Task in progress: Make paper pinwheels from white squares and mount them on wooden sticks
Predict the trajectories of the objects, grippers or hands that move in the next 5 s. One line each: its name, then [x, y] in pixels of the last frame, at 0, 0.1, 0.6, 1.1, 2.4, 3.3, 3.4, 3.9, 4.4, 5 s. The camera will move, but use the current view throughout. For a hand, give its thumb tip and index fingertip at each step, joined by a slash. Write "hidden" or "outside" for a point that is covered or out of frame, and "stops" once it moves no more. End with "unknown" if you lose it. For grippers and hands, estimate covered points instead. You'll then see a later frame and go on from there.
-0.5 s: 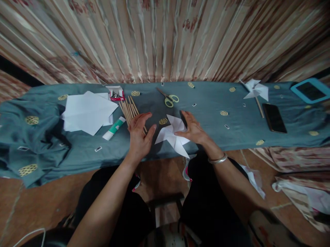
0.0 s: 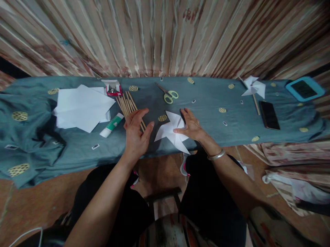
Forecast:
left hand: [153, 122]/[149, 111] [152, 122]/[149, 110] [150, 125]/[147, 113] [154, 121]/[152, 111] [140, 118]/[121, 99] [134, 121]/[115, 102] [134, 121]/[116, 102] [136, 120]/[121, 102] [136, 120]/[120, 103] [130, 117]/[119, 103]
right hand: [173, 131]/[180, 110] [174, 131]/[180, 110] [173, 131]/[180, 110] [178, 123]/[183, 107] unknown

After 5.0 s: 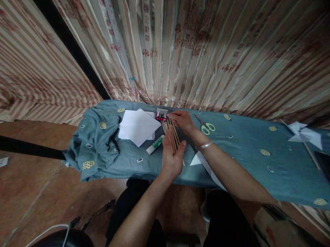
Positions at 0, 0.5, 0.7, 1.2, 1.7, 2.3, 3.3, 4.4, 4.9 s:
white paper pinwheel: [200, 160] [200, 160] [200, 160] [200, 160] [200, 160] [200, 160] [200, 160] [200, 160] [238, 164]
metal thumbtack: hidden [217, 170] [224, 179] [231, 180] [252, 169] [237, 183] [230, 177] [244, 160] hidden
left hand: [183, 141]/[174, 128] [221, 172]/[217, 169] [230, 182]/[224, 179] [233, 179]/[228, 178] [209, 155]/[206, 141] [242, 187]/[235, 182] [238, 184]/[232, 176] [211, 179]/[204, 171] [215, 161]/[217, 165]
right hand: [168, 115]/[168, 120] [218, 172]/[216, 175] [226, 181]/[224, 185] [233, 181]/[233, 187] [255, 170]/[252, 173] [238, 187]/[236, 190] [234, 178]/[229, 177] [245, 163]/[244, 161] [227, 150]/[226, 149]

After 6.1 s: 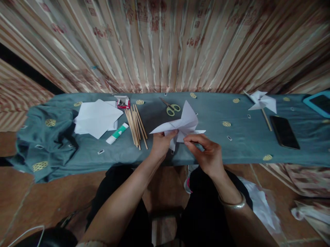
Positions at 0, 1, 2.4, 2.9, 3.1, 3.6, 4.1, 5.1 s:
white paper pinwheel: [180, 127] [182, 129] [183, 130] [183, 131] [183, 131] [183, 131] [179, 131] [186, 139]
metal thumbtack: [184, 140] [183, 134] [183, 135] [183, 136] [184, 135] [183, 135] [180, 132] [185, 140]
left hand: [179, 131]/[176, 127] [182, 134]/[181, 131] [182, 136]/[182, 133] [182, 136]/[182, 134] [183, 137]/[183, 135] [182, 137]/[182, 135] [181, 132]/[177, 127] [187, 141]/[182, 132]
right hand: [186, 142]/[183, 143] [186, 137]/[185, 135] [186, 138]/[185, 136] [185, 138]/[185, 136] [184, 138]/[186, 136] [183, 137]/[186, 135] [195, 136]/[194, 133] [189, 145]/[189, 137]

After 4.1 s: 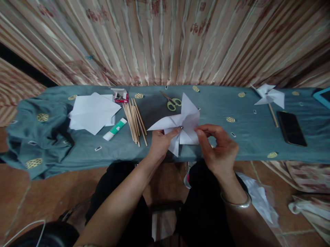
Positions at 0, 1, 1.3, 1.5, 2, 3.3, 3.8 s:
white paper pinwheel: [181, 126] [188, 135] [189, 137] stops
metal thumbtack: [182, 128] [188, 136] [189, 138] stops
left hand: [183, 128]/[179, 122] [190, 137]/[184, 128] [190, 139]/[185, 132] [191, 140]/[186, 133] [190, 140]/[187, 134] [190, 141]/[186, 134] [188, 139]/[185, 134]
right hand: [199, 132]/[197, 129] [192, 142]/[191, 133] [193, 143]/[191, 137] [194, 144]/[192, 140] [192, 141]/[192, 140] [193, 142]/[194, 139] [191, 143]/[192, 131]

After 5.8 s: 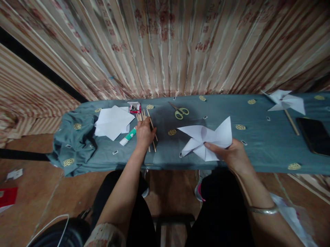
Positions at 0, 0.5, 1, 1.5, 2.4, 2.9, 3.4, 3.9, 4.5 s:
white paper pinwheel: [205, 141] [206, 141] [203, 155] [208, 162] [210, 167] [208, 166] [213, 160] [199, 146] [194, 148]
metal thumbtack: [204, 143] [205, 143] hidden hidden hidden hidden hidden [199, 147] [194, 148]
wooden stick: [151, 122] [157, 115] [175, 128] [191, 144] [199, 152] [198, 153] [199, 152] hidden hidden
left hand: [154, 128]/[149, 117] [156, 120]/[157, 115] [178, 131]/[181, 131] [189, 149]/[193, 149] [195, 154]/[198, 154] [194, 155]/[197, 154] [192, 155]/[197, 154] [190, 152]/[192, 157] [187, 156]/[187, 161]
right hand: [205, 144]/[206, 138] [206, 144]/[207, 139] [201, 157]/[202, 147] [213, 164]/[217, 149] [215, 164]/[220, 147] [214, 163]/[216, 147] [211, 157]/[214, 148] [199, 149]/[201, 148] [194, 149]/[194, 148]

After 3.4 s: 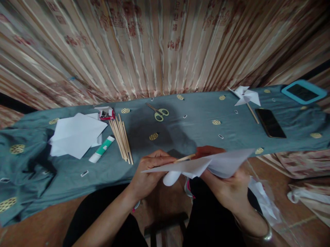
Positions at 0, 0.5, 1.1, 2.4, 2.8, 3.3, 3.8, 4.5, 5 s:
white paper pinwheel: [197, 167] [182, 151] [177, 153] [176, 148] [175, 146] [164, 145] [161, 142] [166, 144] [165, 145]
metal thumbtack: hidden [182, 152] [177, 153] [178, 149] [176, 145] [164, 145] [162, 142] [167, 147] [168, 147]
wooden stick: [181, 160] hidden hidden [158, 151] hidden hidden hidden hidden hidden
left hand: [175, 164]/[180, 162] [173, 160]/[176, 164] [171, 164]/[172, 169] [159, 155]/[162, 153] [156, 146]/[161, 142] [164, 149]/[162, 142] [161, 147]/[158, 142] [167, 148]/[163, 144] [167, 149]/[164, 143]
right hand: [195, 164]/[196, 154] [182, 155]/[184, 152] [177, 155]/[177, 153] [178, 152]/[180, 148] [176, 148]/[178, 144] [173, 146]/[173, 138] [164, 167]/[161, 162] [169, 149]/[167, 140] [169, 148]/[167, 139]

